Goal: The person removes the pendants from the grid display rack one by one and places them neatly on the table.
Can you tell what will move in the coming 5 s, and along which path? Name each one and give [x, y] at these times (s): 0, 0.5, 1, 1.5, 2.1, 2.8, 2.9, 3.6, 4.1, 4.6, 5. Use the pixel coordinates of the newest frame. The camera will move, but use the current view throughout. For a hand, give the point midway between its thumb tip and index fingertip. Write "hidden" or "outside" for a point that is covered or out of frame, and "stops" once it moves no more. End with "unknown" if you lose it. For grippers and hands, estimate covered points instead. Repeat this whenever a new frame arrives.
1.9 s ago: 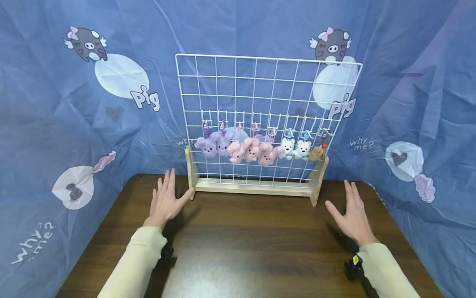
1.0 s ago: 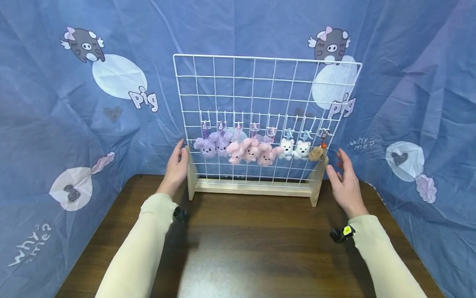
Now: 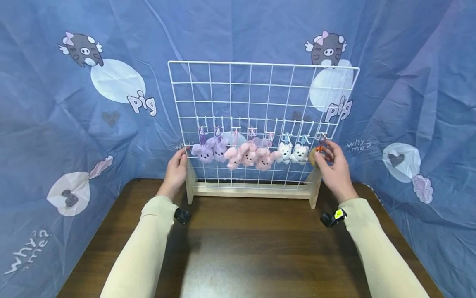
brown plush capybara pendant: [313, 156] [308, 158] [315, 163] [316, 164] [316, 165] [318, 168] [317, 172] [303, 200] [299, 219] [299, 232] [300, 233]
right hand: [314, 146] [313, 145] [314, 147] [313, 148] [316, 149] [319, 153] [317, 156] [302, 184] [295, 202] [292, 213] [293, 215]

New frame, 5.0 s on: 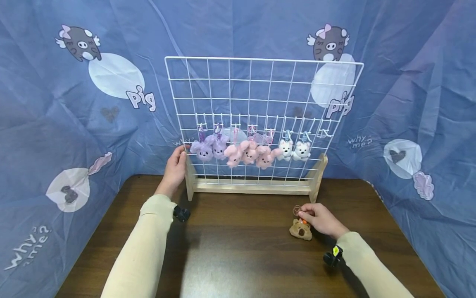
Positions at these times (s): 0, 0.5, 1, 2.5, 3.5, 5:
right hand: [293, 213] [291, 212] [287, 206] [301, 169] [300, 149] [295, 146]

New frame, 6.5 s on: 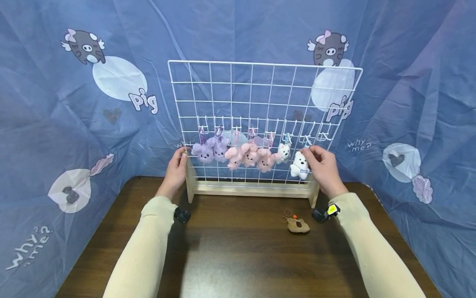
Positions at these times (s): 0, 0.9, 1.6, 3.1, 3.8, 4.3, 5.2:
white plush bear pendant: [300, 166] [301, 168] [287, 182] [271, 212] [272, 223] stops
right hand: [297, 152] [299, 152] [284, 165] [268, 196] [268, 206] [268, 209] [275, 180]

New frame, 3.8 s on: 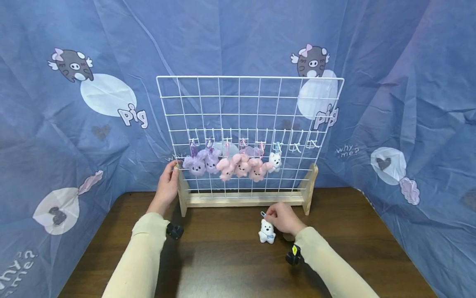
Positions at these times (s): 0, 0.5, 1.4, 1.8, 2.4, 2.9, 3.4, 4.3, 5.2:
white plush bear pendant: [274, 161] [274, 161] [274, 161] [274, 161] [273, 161] [273, 161] [272, 162] [273, 166] [275, 173]
right hand: [262, 215] [262, 217] [268, 188] [273, 170] [273, 160] stops

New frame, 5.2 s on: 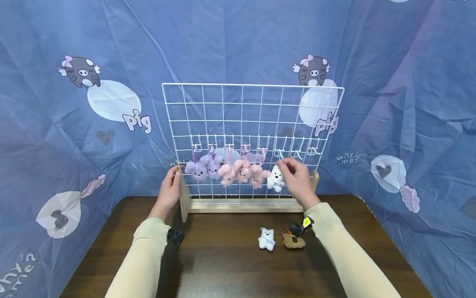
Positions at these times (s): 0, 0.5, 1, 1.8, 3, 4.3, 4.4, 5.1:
white plush bear pendant: [276, 179] [277, 183] [270, 190] [245, 211] [244, 238] stops
right hand: [273, 163] [275, 165] [266, 172] [246, 196] [241, 222] [249, 199] [252, 194] [257, 173]

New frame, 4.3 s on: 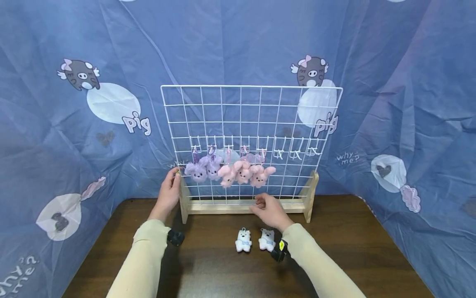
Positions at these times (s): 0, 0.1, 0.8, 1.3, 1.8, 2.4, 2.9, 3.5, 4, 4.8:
pink plush bunny pendant: [259, 176] [259, 176] [258, 175] [257, 177] [256, 180] [257, 186] [255, 185] [252, 186] [240, 192] [223, 212]
right hand: [249, 200] [252, 195] [257, 174] [257, 166] [256, 167] [256, 167] [257, 166] [255, 166] [244, 173] [225, 194]

